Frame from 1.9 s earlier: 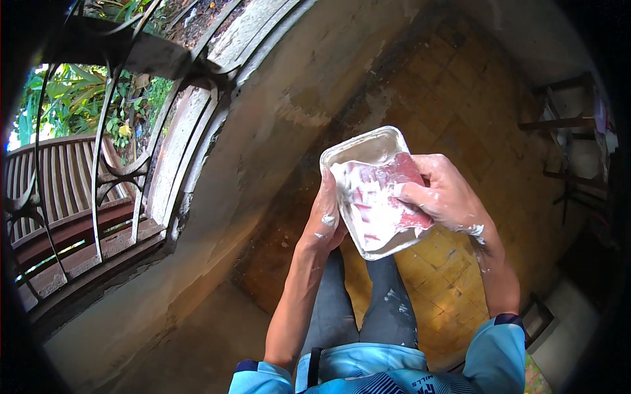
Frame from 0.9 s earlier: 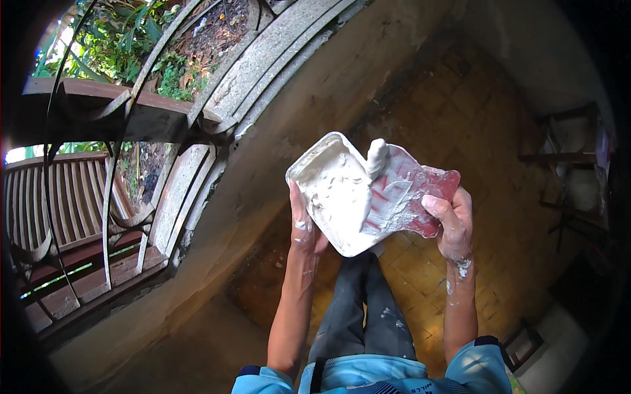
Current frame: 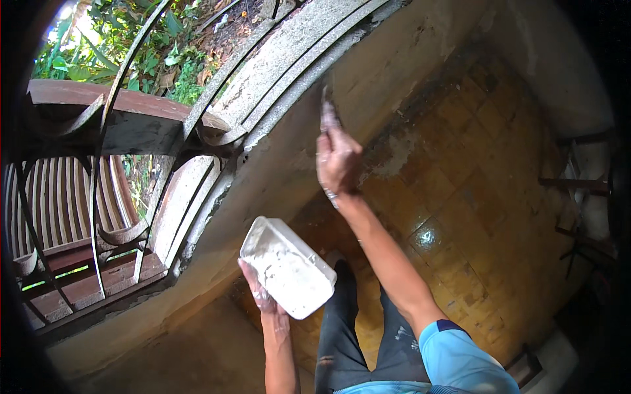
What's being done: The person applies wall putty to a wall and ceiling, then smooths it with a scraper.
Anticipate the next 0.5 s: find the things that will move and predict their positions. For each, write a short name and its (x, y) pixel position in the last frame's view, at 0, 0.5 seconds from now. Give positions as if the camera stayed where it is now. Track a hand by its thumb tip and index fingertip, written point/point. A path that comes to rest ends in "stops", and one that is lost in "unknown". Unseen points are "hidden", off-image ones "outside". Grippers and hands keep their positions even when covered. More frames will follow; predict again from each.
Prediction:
white plastic putty tub: (287, 268) (253, 268)
red plastic putty scraper: (329, 114) (342, 112)
left hand: (242, 260)/(267, 238) (211, 261)/(233, 239)

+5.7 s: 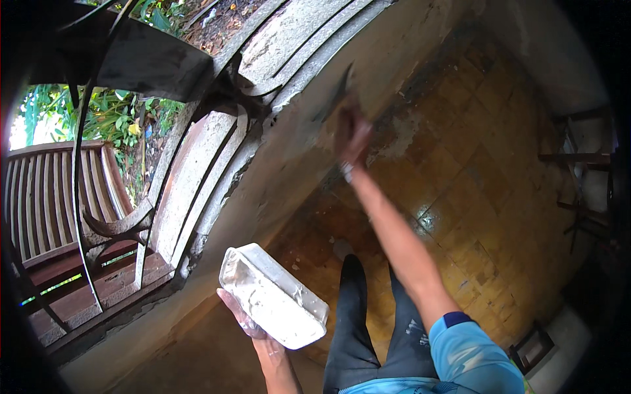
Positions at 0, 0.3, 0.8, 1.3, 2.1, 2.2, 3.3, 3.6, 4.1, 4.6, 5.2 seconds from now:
white plastic putty tub: hidden (259, 306) (285, 301) (299, 293) (310, 290) (312, 289) (337, 279) (344, 277) (353, 266) (329, 259) (298, 277)
red plastic putty scraper: (344, 93) (280, 201) (374, 231) (341, 351) (387, 253) (384, 283) (410, 260) (377, 241) (391, 187) (396, 36) (417, 65)
right hand: (344, 113)/(349, 92) (281, 213)/(280, 193) (402, 254)/(391, 228) (366, 379)/(344, 369) (415, 300)/(400, 274) (410, 323)/(391, 297) (417, 306)/(409, 273) (395, 281)/(377, 258) (403, 196)/(395, 177) (395, 49)/(396, 39) (413, 88)/(409, 89)

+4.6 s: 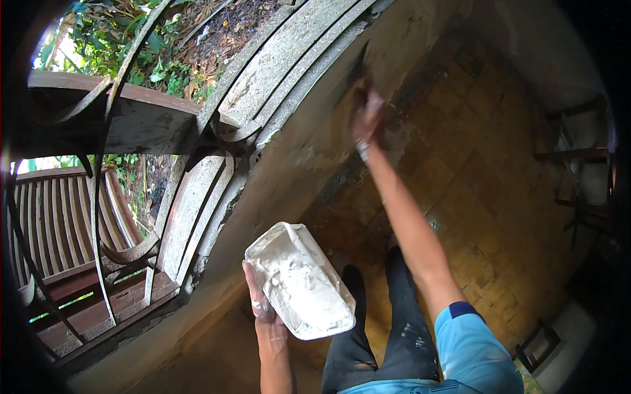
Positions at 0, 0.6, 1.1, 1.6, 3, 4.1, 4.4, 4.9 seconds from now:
white plastic putty tub: (300, 281) (275, 295) (257, 316) (263, 328) (264, 331) (314, 288) (328, 274) (294, 264)
red plastic putty scraper: (361, 74) (380, 103) (258, 215) (285, 167) (318, 255) (353, 278) (384, 246) (368, 150)
left hand: (242, 262)/(272, 244) (216, 281)/(245, 257) (207, 305)/(230, 284) (215, 318)/(237, 299) (217, 324)/(241, 303) (269, 288)/(293, 263) (275, 271)/(305, 246) (243, 265)/(267, 240)
right hand: (359, 89)/(363, 76) (374, 128)/(374, 126) (261, 233)/(256, 210) (282, 192)/(286, 167) (339, 260)/(333, 250) (360, 313)/(362, 299) (395, 283)/(394, 273) (372, 175)/(368, 185)

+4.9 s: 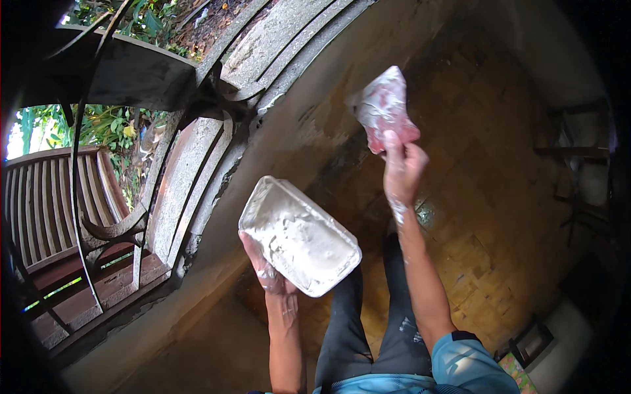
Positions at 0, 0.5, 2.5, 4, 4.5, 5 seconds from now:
white plastic putty tub: (300, 236) (264, 259) (241, 310) (302, 313) (338, 285) (354, 278)
red plastic putty scraper: (385, 109) (281, 174) (294, 165) (330, 327) (377, 296) (388, 253)
left hand: (240, 237)/(268, 209) (212, 257)/(234, 230) (195, 309)/(212, 285) (253, 323)/(280, 287) (272, 278)/(314, 245) (284, 268)/(322, 234)
right hand: (390, 135)/(383, 148) (276, 190)/(281, 190) (296, 188)/(301, 178) (378, 349)/(363, 342) (404, 327)/(397, 309) (420, 285)/(410, 269)

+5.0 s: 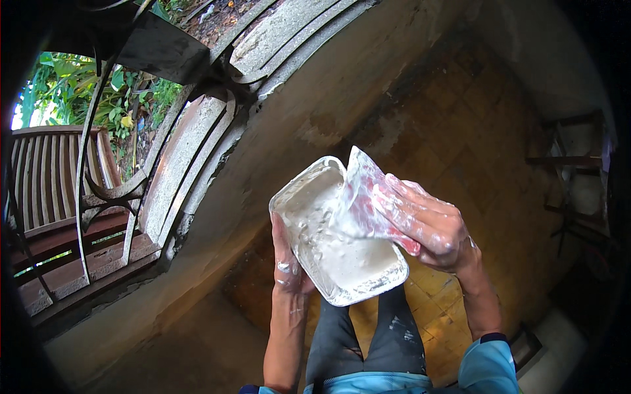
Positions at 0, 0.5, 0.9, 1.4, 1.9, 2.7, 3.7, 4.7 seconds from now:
white plastic putty tub: (337, 231) (338, 230) (326, 233) (329, 238) (315, 226) hidden (281, 266) hidden
red plastic putty scraper: (369, 203) (370, 171) (412, 188) (423, 168) (391, 247) (396, 190) (338, 85) (218, 184)
left hand: (272, 213)/(308, 191) (266, 212)/(307, 191) (259, 216)/(300, 198) (258, 217)/(301, 197) (254, 213)/(298, 189) unknown
right hand: (401, 238)/(391, 216) (383, 198)/(375, 181) (418, 230)/(410, 203) (437, 194)/(430, 180) (428, 235)/(416, 238) (426, 183)/(412, 179) (340, 93)/(338, 91) (213, 201)/(215, 182)

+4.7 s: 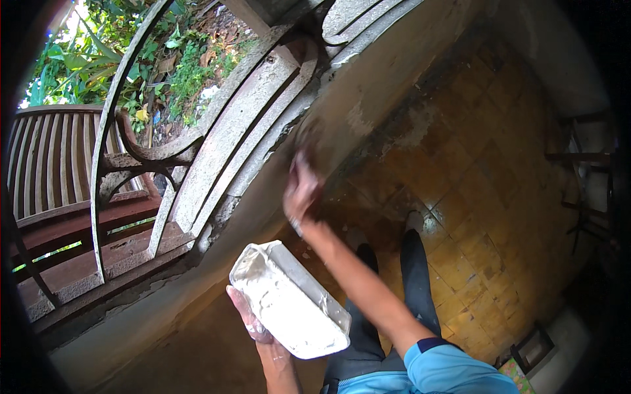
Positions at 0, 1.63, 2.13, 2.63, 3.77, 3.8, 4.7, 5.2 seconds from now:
red plastic putty scraper: (303, 150) (319, 140) (310, 147) (326, 149) (505, 317) (544, 337) hidden hidden
right hand: (294, 171)/(299, 147) (316, 173)/(322, 146) (303, 182)/(307, 162) (312, 189)/(315, 173) (516, 339)/(511, 325) (557, 348)/(557, 331) unknown

